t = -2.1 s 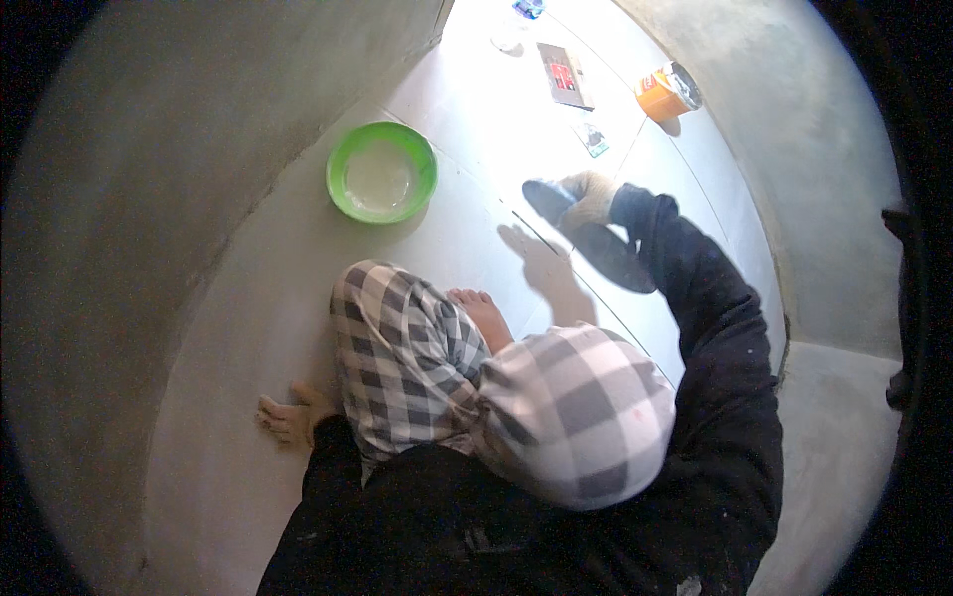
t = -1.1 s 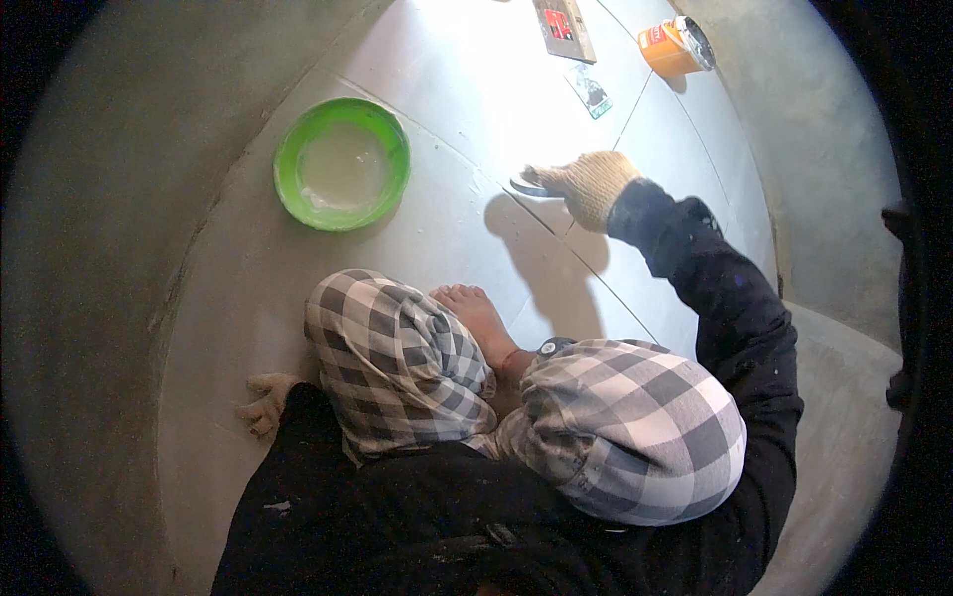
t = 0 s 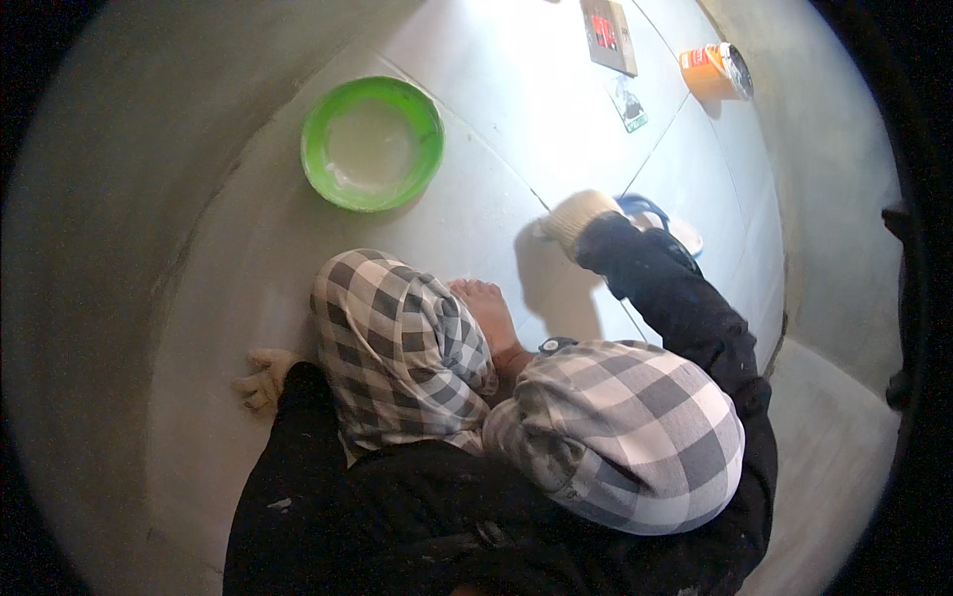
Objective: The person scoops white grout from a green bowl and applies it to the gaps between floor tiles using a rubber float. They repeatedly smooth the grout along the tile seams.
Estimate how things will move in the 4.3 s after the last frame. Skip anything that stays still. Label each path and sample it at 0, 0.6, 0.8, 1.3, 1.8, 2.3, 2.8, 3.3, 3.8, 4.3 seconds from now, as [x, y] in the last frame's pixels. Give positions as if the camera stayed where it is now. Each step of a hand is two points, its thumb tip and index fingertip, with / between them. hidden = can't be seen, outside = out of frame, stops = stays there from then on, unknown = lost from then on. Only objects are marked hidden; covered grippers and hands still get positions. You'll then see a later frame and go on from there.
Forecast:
green plastic bowl: [372, 145] [381, 153] [441, 151] [533, 191] [570, 204] [463, 146] [436, 141] [412, 146] [404, 117] [404, 117]
blue and white flip-flop: [640, 219] [585, 282] [593, 287] [613, 257] [527, 214] [590, 255] [550, 214] [566, 236] [544, 192] [541, 170]
right hand: [566, 233]/[547, 227] [582, 279]/[571, 256] [594, 280]/[580, 252] [610, 247]/[608, 209] [543, 231]/[533, 204] [581, 234]/[569, 216] [552, 213]/[541, 199] [565, 246]/[558, 228] [540, 205]/[545, 189] [545, 190]/[536, 167]

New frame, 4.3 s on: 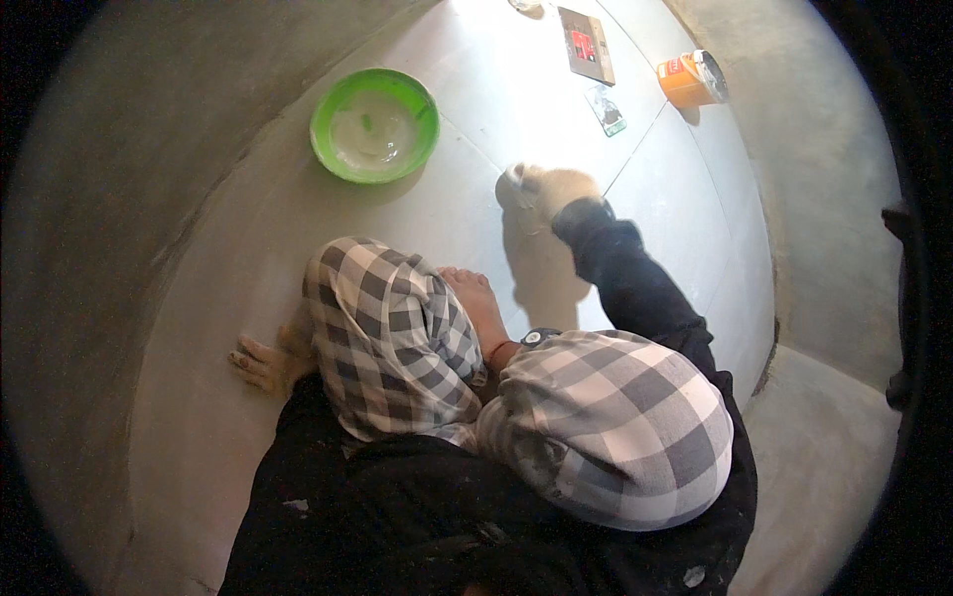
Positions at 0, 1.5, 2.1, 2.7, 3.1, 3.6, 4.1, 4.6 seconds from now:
blue and white flip-flop: [529, 183] [612, 255] [663, 249] [650, 200] [639, 225] [630, 269] [621, 267] [585, 149]
left hand: [279, 323]/[238, 337] [294, 314]/[257, 325] [301, 314]/[265, 325] [304, 315]/[270, 327] stops
right hand: [534, 200]/[525, 181] [596, 234]/[588, 221] [604, 255]/[584, 235] [589, 214]/[564, 205] [574, 246]/[561, 235] [621, 252]/[612, 239] [600, 265]/[593, 244] [524, 169]/[501, 161]

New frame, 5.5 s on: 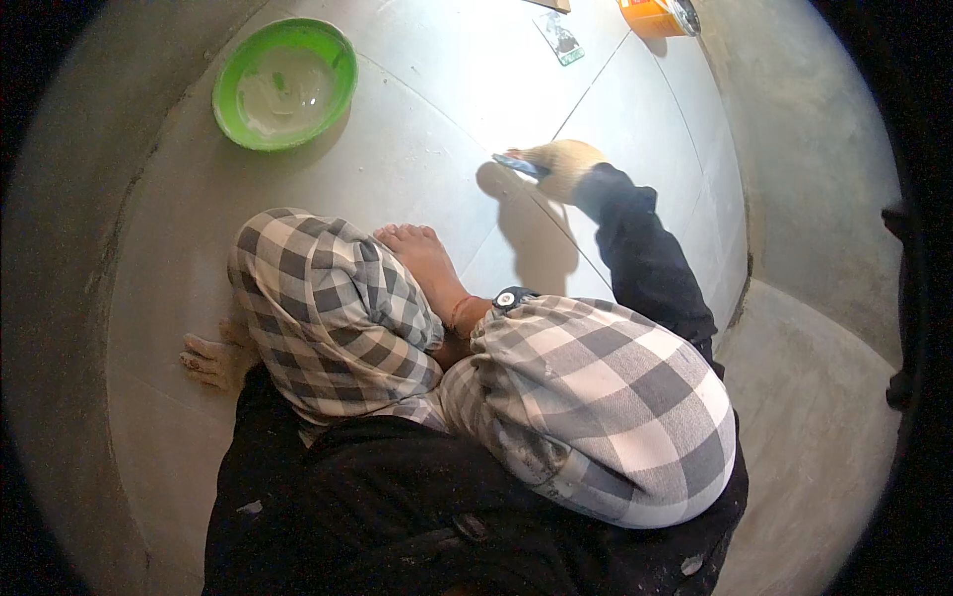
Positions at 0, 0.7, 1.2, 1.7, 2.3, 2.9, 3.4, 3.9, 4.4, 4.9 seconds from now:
green plastic bowl: [284, 85] [284, 85] [307, 82] [400, 120] [407, 141] [406, 133] [398, 134] [399, 129] [318, 75] [276, 61]
blue and white flip-flop: [530, 170] [566, 243] [550, 251] [548, 243] [471, 182] [560, 234] [541, 226] [564, 192] [621, 222] [626, 214]
left hand: [214, 316]/[184, 334] [161, 171]/[169, 180] [248, 82]/[257, 77] [328, 87]/[345, 84] [363, 102]/[378, 105] [351, 86]/[367, 92] [322, 87]/[356, 90] [326, 82]/[362, 86] [230, 96]/[270, 74] [201, 108]/[236, 61]
right hand: [537, 187]/[521, 160] [578, 221]/[560, 208] [575, 240]/[534, 205] [584, 239]/[521, 206] [496, 216]/[460, 162] [582, 223]/[532, 200] [543, 228]/[527, 204] [555, 205]/[559, 170] [642, 193]/[639, 183] [616, 208]/[632, 194]

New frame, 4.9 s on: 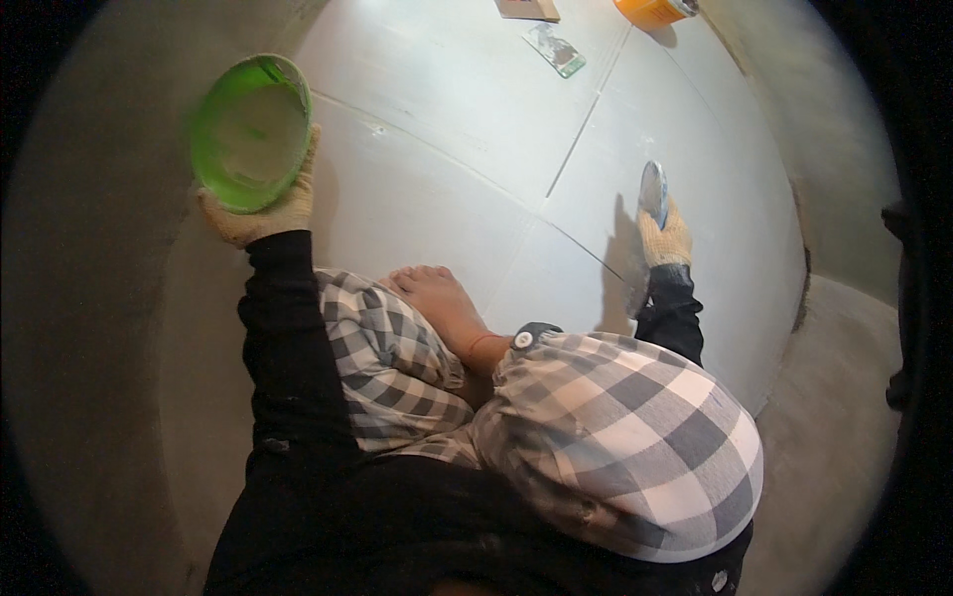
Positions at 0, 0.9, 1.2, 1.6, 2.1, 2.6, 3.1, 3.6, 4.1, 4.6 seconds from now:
green plastic bowl: [252, 133] [270, 132] [405, 123] [442, 153] [468, 175] [477, 175] [464, 156] [444, 133] [431, 136] [423, 133]
blue and white flip-flop: [652, 216] [633, 281] [639, 256] [622, 260] [593, 240] [608, 195] [579, 260] [582, 252] [651, 262] [669, 285]
left hand: [203, 180]/[229, 131] [222, 164]/[240, 141] [345, 123]/[360, 112] [395, 140]/[414, 138] [431, 146]/[443, 150] [466, 163]/[449, 159] [455, 162]/[422, 149] [422, 129]/[404, 126] [412, 129]/[401, 130] [397, 129]/[387, 133]
right hand: [640, 211]/[655, 193] [645, 251]/[655, 245] [631, 245]/[652, 234] [616, 257]/[634, 237] [588, 251]/[594, 220] [536, 190]/[509, 169] [566, 255]/[540, 222] [582, 266]/[577, 234] [583, 254]/[573, 238] [604, 282]/[592, 273]

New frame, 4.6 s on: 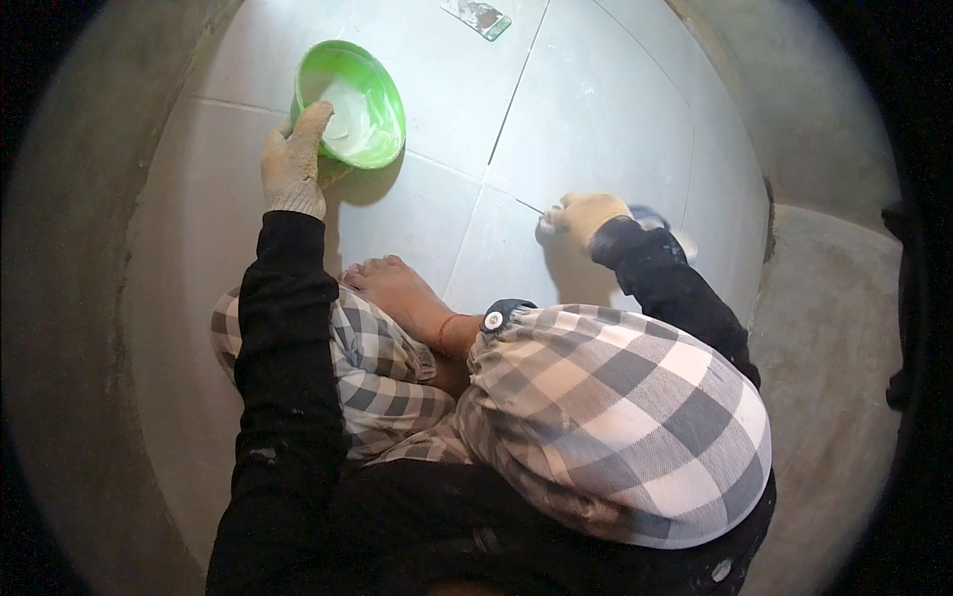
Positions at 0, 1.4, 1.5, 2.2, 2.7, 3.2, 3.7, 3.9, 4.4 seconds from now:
green plastic bowl: [350, 104] [352, 106] [354, 106] [357, 108] [359, 110] [357, 119] [394, 115] [428, 121] [440, 120]
blue and white flip-flop: [637, 225] [546, 241] [586, 243] [596, 196] [600, 182] [573, 236] [530, 129] [482, 120] [541, 215]
left hand: [321, 104]/[313, 112] [322, 103]/[326, 108] [325, 101]/[327, 108] [326, 104]/[327, 106] [324, 108]/[322, 107] [326, 97]/[330, 100] [368, 123]/[363, 113] [419, 146]/[386, 117] [440, 162]/[391, 105]
right hand: [568, 230]/[554, 223] [541, 241]/[532, 221] [557, 241]/[548, 224] [521, 204]/[521, 195] [536, 195]/[535, 184] [561, 226]/[540, 202] [527, 147]/[513, 105] [490, 138]/[475, 97] [521, 199]/[514, 188]

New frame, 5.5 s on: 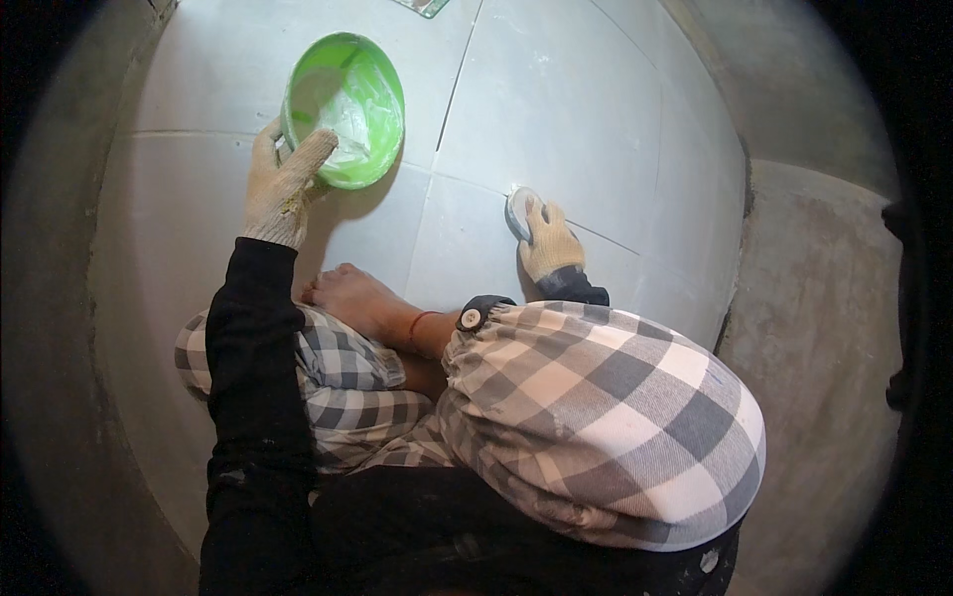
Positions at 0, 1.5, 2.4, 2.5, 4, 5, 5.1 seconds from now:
green plastic bowl: [344, 110] [333, 109] [328, 111] [328, 111] [308, 122] [288, 118] [288, 114]
blue and white flip-flop: [529, 228] [563, 244] [539, 191] [539, 191] [587, 256] [583, 204] [611, 227]
left hand: [330, 135]/[298, 118] [318, 125]/[293, 116] [309, 127]/[286, 118] [310, 127]/[286, 118] [283, 129]/[279, 130] [262, 127]/[264, 124] [261, 125]/[264, 121]
right hand: [526, 243]/[530, 204] [542, 210]/[537, 199] [527, 219]/[514, 199] [526, 221]/[511, 200] [561, 235]/[561, 218] [554, 225]/[536, 209] [588, 247]/[571, 230]

